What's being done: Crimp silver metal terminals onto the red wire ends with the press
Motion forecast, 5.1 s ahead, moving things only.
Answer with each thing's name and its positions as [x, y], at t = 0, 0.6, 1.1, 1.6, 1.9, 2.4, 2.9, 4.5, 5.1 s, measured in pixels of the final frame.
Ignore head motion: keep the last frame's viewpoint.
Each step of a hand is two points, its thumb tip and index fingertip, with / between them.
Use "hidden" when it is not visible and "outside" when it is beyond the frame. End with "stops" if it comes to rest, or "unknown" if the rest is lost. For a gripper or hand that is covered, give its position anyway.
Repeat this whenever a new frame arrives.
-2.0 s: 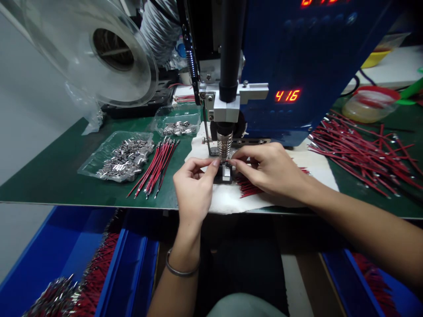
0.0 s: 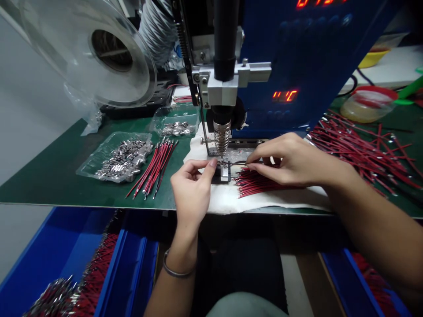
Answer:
right hand: [254, 167]/[249, 170] [235, 164]/[230, 163] [234, 165]/[230, 163] [235, 166]/[229, 164] [238, 166]/[233, 166] stops

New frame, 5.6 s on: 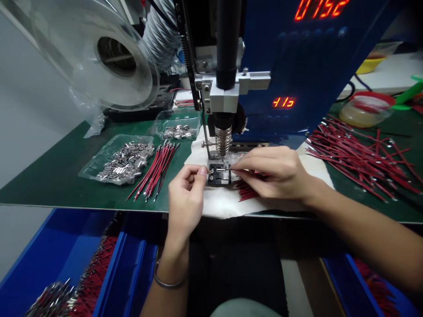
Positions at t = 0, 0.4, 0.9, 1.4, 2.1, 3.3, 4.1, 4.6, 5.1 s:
red wire: [237, 170] [236, 172] [240, 174] [241, 181] [186, 189] hidden hidden hidden hidden
silver metal terminal: [221, 169] [220, 172] [223, 177] [221, 180] [172, 146] hidden hidden hidden hidden
red wire: hidden hidden hidden hidden hidden hidden hidden [250, 174] [242, 165]
silver metal terminal: hidden hidden hidden hidden hidden hidden hidden [160, 145] [218, 160]
left hand: [206, 168]/[207, 174] [207, 169]/[207, 176] [208, 170]/[211, 182] [244, 189]/[249, 189] [182, 169]/[182, 177] [137, 161]/[128, 156] unknown
right hand: [242, 172]/[235, 173] [241, 175]/[235, 176] [243, 177]/[238, 178] [243, 183]/[242, 182] [249, 175]/[241, 172] [255, 175]/[252, 175] [250, 180]/[248, 181] [253, 175]/[247, 177] [243, 168]/[237, 166]

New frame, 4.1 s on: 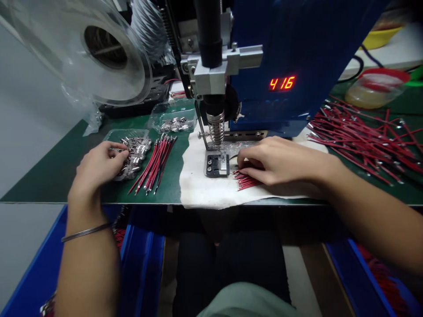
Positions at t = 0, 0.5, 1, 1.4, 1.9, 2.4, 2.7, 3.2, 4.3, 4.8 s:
red wire: hidden [247, 163] [238, 154] [234, 155] stops
silver metal terminal: hidden [153, 137] [213, 150] [217, 153] stops
right hand: [248, 169]/[246, 170] [250, 164]/[245, 167] [239, 157]/[233, 155] [233, 159]/[232, 158] [235, 153]/[226, 153] [232, 155]/[228, 155] stops

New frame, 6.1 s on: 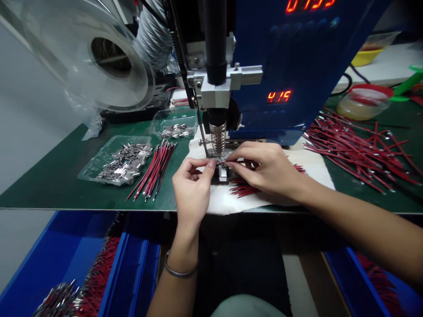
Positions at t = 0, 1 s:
silver metal terminal: [219, 162] [209, 160]
left hand: [216, 162]/[210, 166] [204, 160]/[202, 157]
right hand: [232, 164]/[229, 164] [293, 183]/[287, 183]

